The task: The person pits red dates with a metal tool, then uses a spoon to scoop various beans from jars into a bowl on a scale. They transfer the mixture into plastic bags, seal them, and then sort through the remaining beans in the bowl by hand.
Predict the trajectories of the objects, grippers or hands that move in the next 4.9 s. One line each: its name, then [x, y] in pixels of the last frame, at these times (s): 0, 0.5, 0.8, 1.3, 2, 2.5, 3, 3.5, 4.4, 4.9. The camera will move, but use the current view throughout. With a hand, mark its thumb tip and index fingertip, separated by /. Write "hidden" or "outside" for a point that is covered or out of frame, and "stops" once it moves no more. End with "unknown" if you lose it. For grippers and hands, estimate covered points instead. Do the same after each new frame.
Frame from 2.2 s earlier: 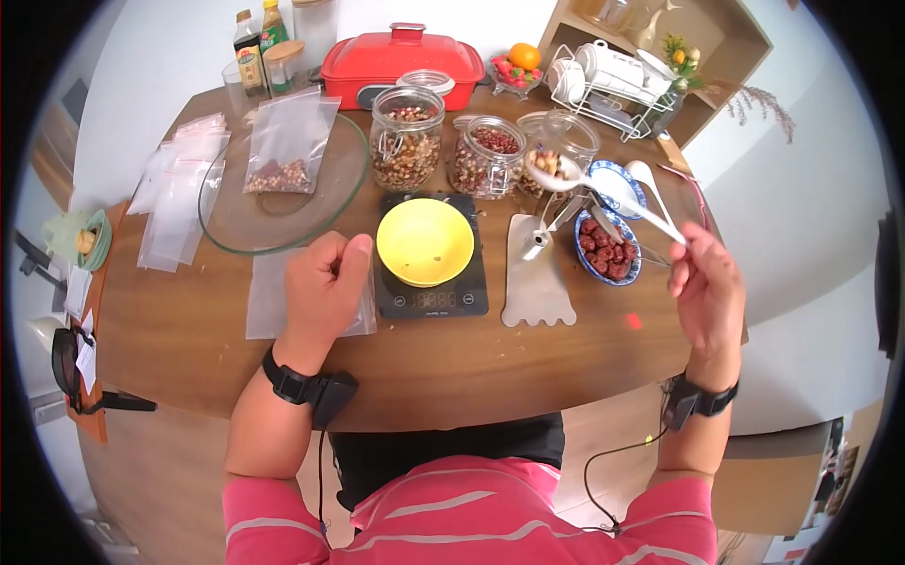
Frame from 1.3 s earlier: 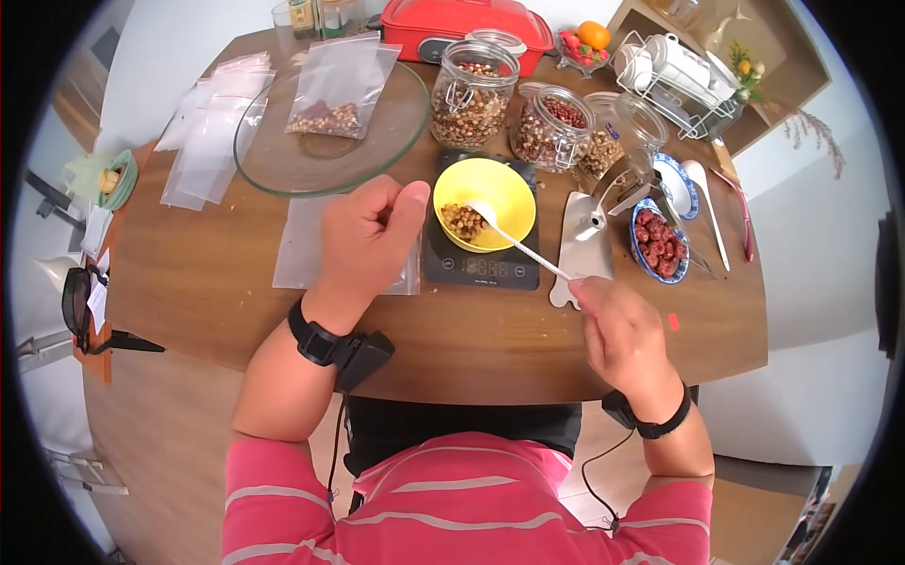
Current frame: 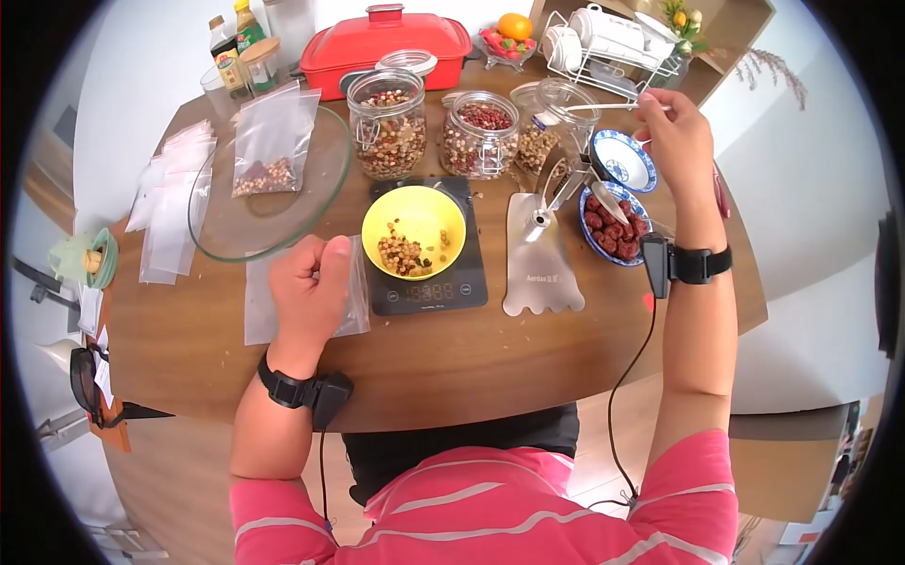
small yellow bowl: [413, 233] [413, 233] [413, 233] [413, 233] [419, 219] [420, 219] [406, 235] [335, 229] [367, 212] [419, 218]
clear plastic zip bag: [300, 292] [300, 292] [300, 292] [300, 292] [300, 292] [300, 292] [305, 295] stops
left hand: [342, 240]/[333, 276] [343, 245]/[335, 281] [343, 245]/[335, 279] [336, 234]/[321, 269] [387, 258]/[375, 257] [364, 270]/[340, 278] [337, 257]/[334, 277] [314, 239]/[318, 260] [313, 241]/[317, 261] [356, 262]/[342, 253]
right hand: [644, 96]/[646, 96] [572, 246]/[575, 238] [526, 256]/[535, 254] [461, 222]/[477, 214] [465, 227]/[478, 234] [454, 217]/[475, 224] [435, 208]/[445, 207] [345, 221]/[384, 180] [408, 195]/[412, 173] [452, 207]/[467, 196]

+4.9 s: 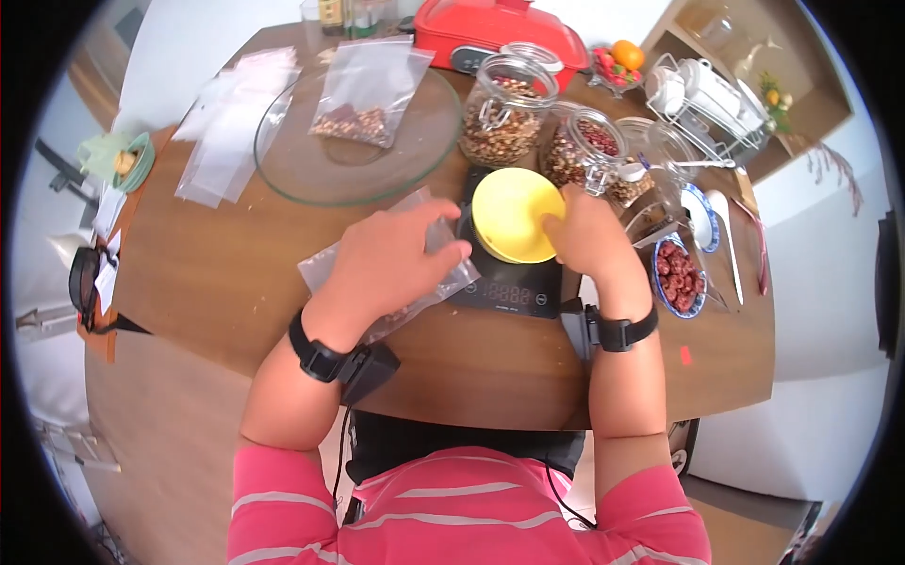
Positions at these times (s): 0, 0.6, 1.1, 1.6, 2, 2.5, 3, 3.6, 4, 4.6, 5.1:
white long-handled plastic spoon: [676, 164] [676, 164] [670, 159] [697, 118] [643, 128] [640, 134] [643, 136] [646, 147] [659, 160] [699, 161] [643, 260]
clear plastic zip bag: [389, 268] [350, 278] stops
left hand: [455, 245]/[438, 229] [437, 261]/[418, 255] [463, 231]/[448, 236] [461, 231]/[448, 235] [456, 229]/[442, 233] [456, 227]/[443, 233] [453, 226]/[439, 230] [454, 229]/[440, 231] [461, 231]/[447, 235] [463, 233]/[450, 236] [466, 236]/[453, 238]
right hand: [552, 216]/[565, 209] [742, 153]/[758, 160] [701, 146]/[703, 155] [758, 119]/[749, 119] [682, 107]/[682, 113] [674, 108]/[668, 114] [691, 127]/[685, 127] [707, 154]/[697, 153] [714, 188]/[700, 180] [765, 220]/[749, 206] [729, 322]/[704, 305]

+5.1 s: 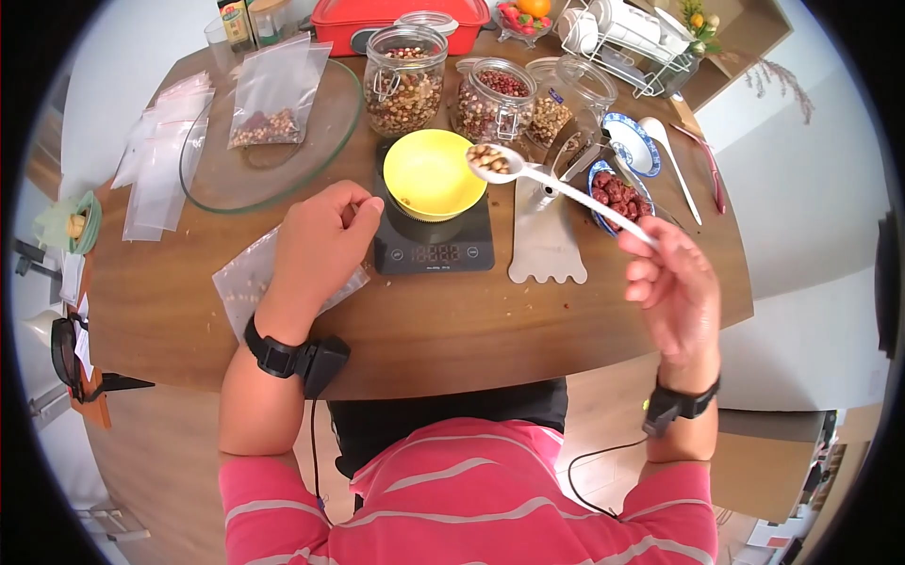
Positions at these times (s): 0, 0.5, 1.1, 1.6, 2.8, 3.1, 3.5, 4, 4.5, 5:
white long-handled plastic spoon: [563, 188] [509, 206] [544, 133] [528, 97] [455, 56] stops
right hand: [673, 232]/[641, 219] [555, 243]/[543, 228] [584, 206]/[579, 183] [585, 160]/[572, 136] [573, 282]/[578, 270] [582, 315]/[588, 298] [576, 302]/[577, 299] [607, 257]/[597, 237] [608, 269]/[598, 250] [591, 311]/[591, 294]

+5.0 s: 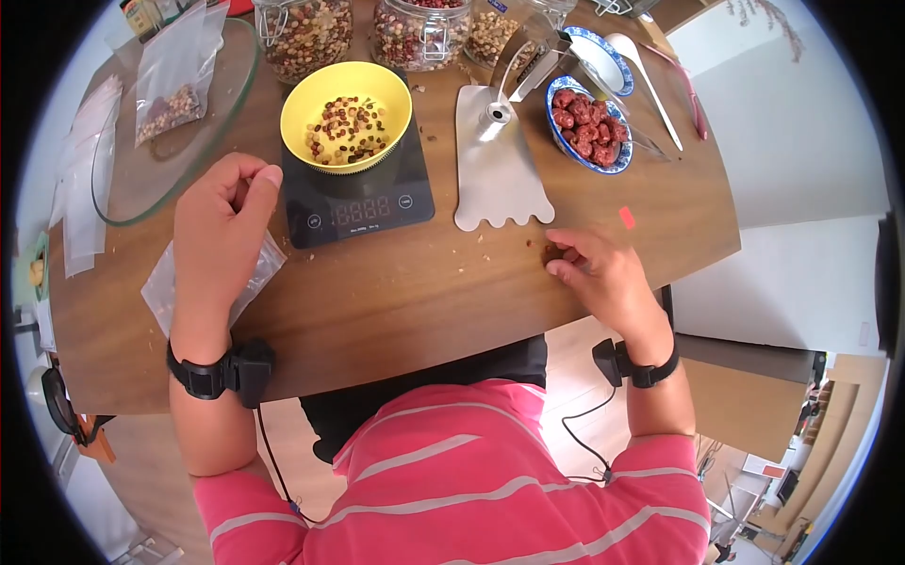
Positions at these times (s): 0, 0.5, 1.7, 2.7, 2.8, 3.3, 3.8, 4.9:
small yellow bowl: [346, 117] [346, 117] [346, 117] [346, 117] [346, 117] [346, 117] [346, 117] [306, 127]
clear plastic zip bag: [212, 275] [212, 275] [212, 275] [212, 275] [212, 275] [212, 275] [212, 275] [237, 252]
left hand: [268, 173]/[264, 185] [266, 172]/[262, 182] [263, 174]/[259, 185] [259, 173]/[253, 182] [257, 172]/[253, 181] [236, 167]/[231, 177] [206, 165]/[204, 171] [222, 190]/[222, 165]
right hand: [564, 259]/[562, 238] [552, 255]/[549, 252] [545, 237]/[541, 238] [562, 242]/[563, 242] [597, 235]/[597, 235] outside outside [336, 102]/[364, 90]

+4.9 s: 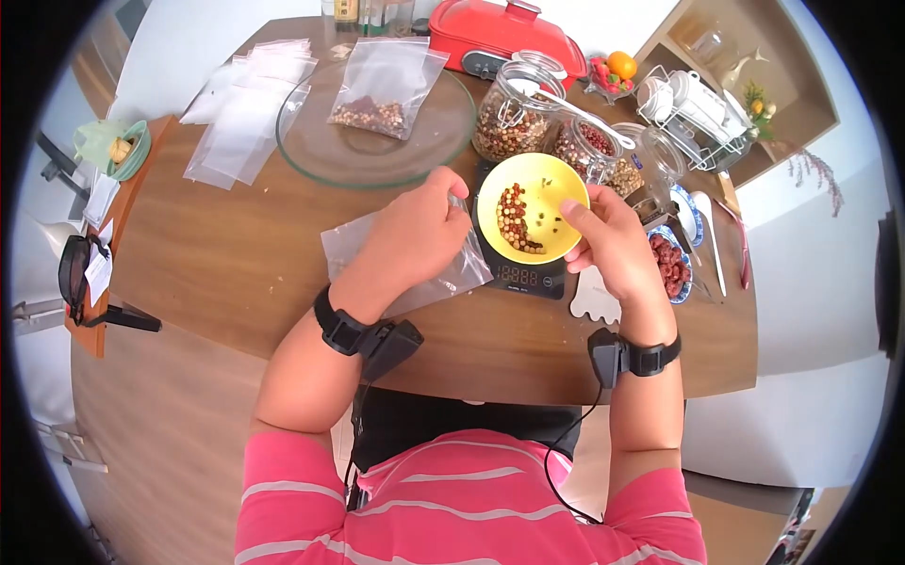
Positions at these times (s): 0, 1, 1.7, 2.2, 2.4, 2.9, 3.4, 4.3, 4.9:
small yellow bowl: [533, 208] [517, 173] [533, 219] [533, 209] stops
clear plastic zip bag: [407, 260] [420, 257] [411, 246] [411, 246] [411, 246] [411, 246] [411, 246] [408, 241] [409, 209]
left hand: [453, 213]/[454, 195] [434, 182]/[432, 174] [361, 124]/[362, 119] [294, 108]/[277, 102] [308, 108]/[279, 99] [473, 219]/[457, 213] [479, 274]/[463, 253] [495, 278]/[485, 247] [441, 269]/[460, 225]
right hand: [564, 205]/[565, 200] [559, 179]/[565, 158] [560, 225]/[561, 222] [582, 223]/[589, 212] [578, 231]/[582, 216] [561, 237]/[568, 229] [535, 259]/[542, 253] [541, 251]/[545, 239] [550, 255]/[557, 236]

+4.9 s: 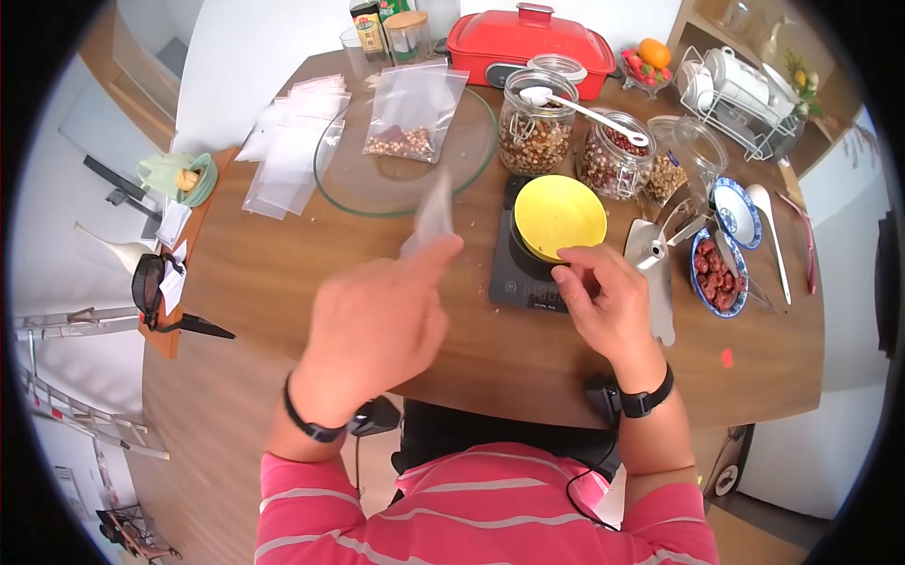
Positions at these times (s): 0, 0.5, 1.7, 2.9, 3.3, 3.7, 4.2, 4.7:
white long-handled plastic spoon: [585, 112] [585, 112] [585, 112] [579, 72] [540, 73] [567, 85] [590, 96] [605, 99]
clear plastic zip bag: [427, 233] [460, 270] [457, 278] [398, 267] stops
left hand: [428, 294]/[441, 253] [410, 258]/[417, 225] [441, 269]/[424, 261] [566, 279]/[552, 278] [556, 279]/[543, 280] [556, 281]/[545, 281] [562, 281]/[547, 284] [566, 283]/[552, 283]
right hand: [559, 273]/[566, 253] [541, 298]/[536, 269] [558, 301]/[564, 283] [603, 48]/[602, 64] [550, 27]/[557, 54] [602, 49]/[590, 62] [651, 94]/[638, 96] [681, 128]/[666, 124]

